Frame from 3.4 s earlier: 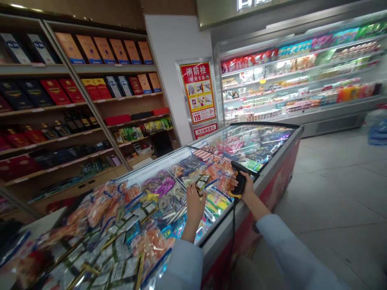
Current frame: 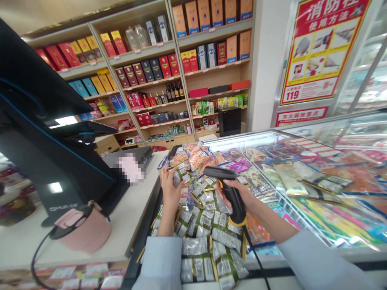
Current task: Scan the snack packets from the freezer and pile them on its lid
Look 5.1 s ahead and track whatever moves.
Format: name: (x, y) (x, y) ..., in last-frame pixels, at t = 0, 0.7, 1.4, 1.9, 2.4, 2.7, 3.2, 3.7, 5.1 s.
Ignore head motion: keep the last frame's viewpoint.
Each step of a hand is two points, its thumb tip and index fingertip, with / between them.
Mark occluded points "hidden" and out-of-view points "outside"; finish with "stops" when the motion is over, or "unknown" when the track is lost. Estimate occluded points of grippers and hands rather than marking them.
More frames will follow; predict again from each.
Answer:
black and yellow barcode scanner: (231, 193) (353, 175) outside outside outside outside outside (287, 203) (243, 200)
silver and green snack packet: (178, 176) (194, 156) (338, 181) (340, 196) (348, 202) (350, 203) (355, 211) (362, 220) (362, 220)
left hand: (181, 181)/(177, 168) (197, 163)/(192, 141) (339, 202)/(332, 186) (344, 205)/(328, 184) (350, 207)/(327, 180) (345, 206)/(329, 183) unknown
right hand: (225, 181)/(218, 187) (357, 154)/(338, 156) outside outside outside outside outside (287, 184)/(270, 189) (240, 186)/(231, 192)

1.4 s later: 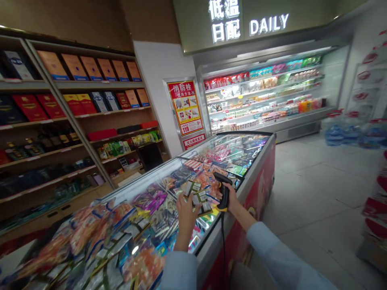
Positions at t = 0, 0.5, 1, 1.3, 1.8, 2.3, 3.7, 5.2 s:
black and yellow barcode scanner: (224, 192) (227, 190) (227, 189) (227, 190) (220, 183) (146, 234) (129, 253) (171, 211)
silver and green snack packet: (190, 189) (195, 197) (196, 200) (198, 200) (200, 203) (202, 207) (202, 207) hidden
right hand: (223, 182)/(221, 188) (227, 182)/(223, 185) (227, 181)/(223, 187) (228, 181)/(225, 186) (222, 175)/(217, 179) (144, 219)/(135, 230) (125, 238)/(117, 253) (168, 201)/(165, 206)

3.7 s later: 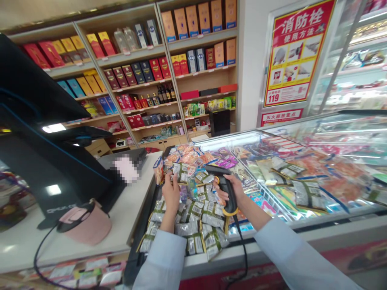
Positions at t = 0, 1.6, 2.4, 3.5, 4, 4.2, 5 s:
black and yellow barcode scanner: (226, 188) (285, 179) outside outside (244, 162) (219, 176) (218, 178)
silver and green snack packet: (179, 172) hidden (304, 175) (299, 177) stops
right hand: (224, 176)/(217, 182) (284, 167)/(276, 170) outside outside/(386, 181) (245, 154)/(241, 157) (216, 165)/(214, 170) (215, 169)/(211, 173)

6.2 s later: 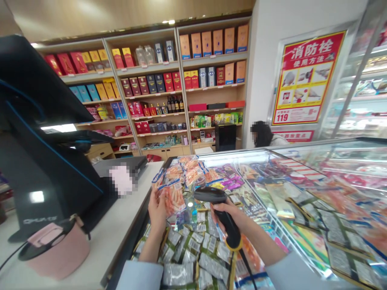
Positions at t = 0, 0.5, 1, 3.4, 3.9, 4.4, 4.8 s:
black and yellow barcode scanner: (225, 216) (226, 209) (343, 216) (248, 197) (226, 205) (226, 210) (227, 218)
orange snack packet with blue edges: (172, 198) (171, 197) (221, 196) (336, 212) stops
left hand: (164, 191)/(161, 187) (159, 191)/(157, 188) (227, 195)/(200, 179) (183, 185)/(178, 176) (171, 195)/(169, 191) (172, 192)/(169, 193) (176, 194)/(171, 191)
right hand: (213, 206)/(213, 212) (221, 196)/(215, 204) (343, 198)/(326, 200) (248, 185)/(239, 187) (224, 191)/(216, 196) (222, 194)/(216, 201) (219, 202)/(215, 207)

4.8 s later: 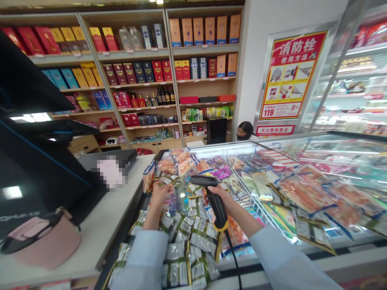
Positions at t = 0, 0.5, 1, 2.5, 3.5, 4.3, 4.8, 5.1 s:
black and yellow barcode scanner: (216, 201) (215, 203) (217, 202) outside (378, 219) (360, 204) (222, 182) (212, 198)
silver and green snack packet: (166, 182) (167, 180) (174, 173) (283, 178) (303, 177) stops
left hand: (169, 184)/(163, 182) (169, 183)/(161, 178) (170, 179)/(160, 172) (282, 182)/(273, 173) (306, 187)/(295, 173) (249, 150)/(230, 136) (161, 175)/(159, 170) (167, 187)/(162, 179)
right hand: (209, 188)/(205, 193) (209, 189)/(206, 194) (211, 187)/(207, 194) outside/(369, 208) outside/(360, 207) (379, 196)/(343, 190) (225, 173)/(214, 178) (209, 183)/(200, 191)

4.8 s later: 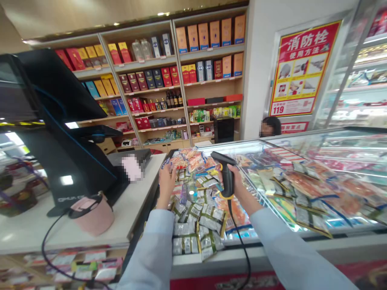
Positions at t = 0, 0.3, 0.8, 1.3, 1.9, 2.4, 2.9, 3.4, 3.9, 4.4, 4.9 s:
black and yellow barcode scanner: (226, 174) (218, 188) (217, 188) (217, 187) (218, 189) (217, 189) (218, 189) (218, 188) (265, 181) (357, 214) (358, 217)
silver and green snack packet: hidden hidden (170, 177) (172, 174) (177, 172) (177, 172) (176, 172) (174, 171) (189, 170) (270, 201) (285, 200)
left hand: (174, 169)/(172, 165) (178, 181)/(174, 174) (175, 180)/(173, 179) (174, 173)/(173, 167) (183, 175)/(177, 169) (183, 175)/(176, 169) (182, 175)/(175, 168) (179, 173)/(174, 166) (205, 175)/(192, 163) (300, 216)/(277, 190) (312, 212)/(298, 190)
right hand: (229, 165)/(220, 170) (215, 175)/(208, 182) (215, 175)/(208, 183) (216, 175)/(208, 182) (214, 177)/(209, 185) (214, 178)/(210, 184) (214, 178)/(209, 185) (215, 176)/(209, 184) (269, 168)/(254, 172) (367, 201)/(339, 200) (372, 206)/(347, 204)

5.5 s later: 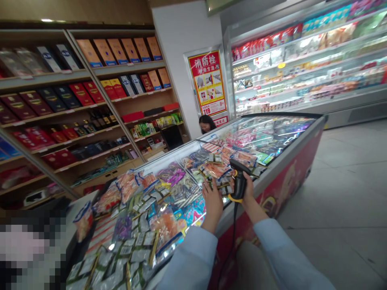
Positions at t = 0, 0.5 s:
left hand: (217, 192)/(212, 178) (191, 187)/(182, 176)

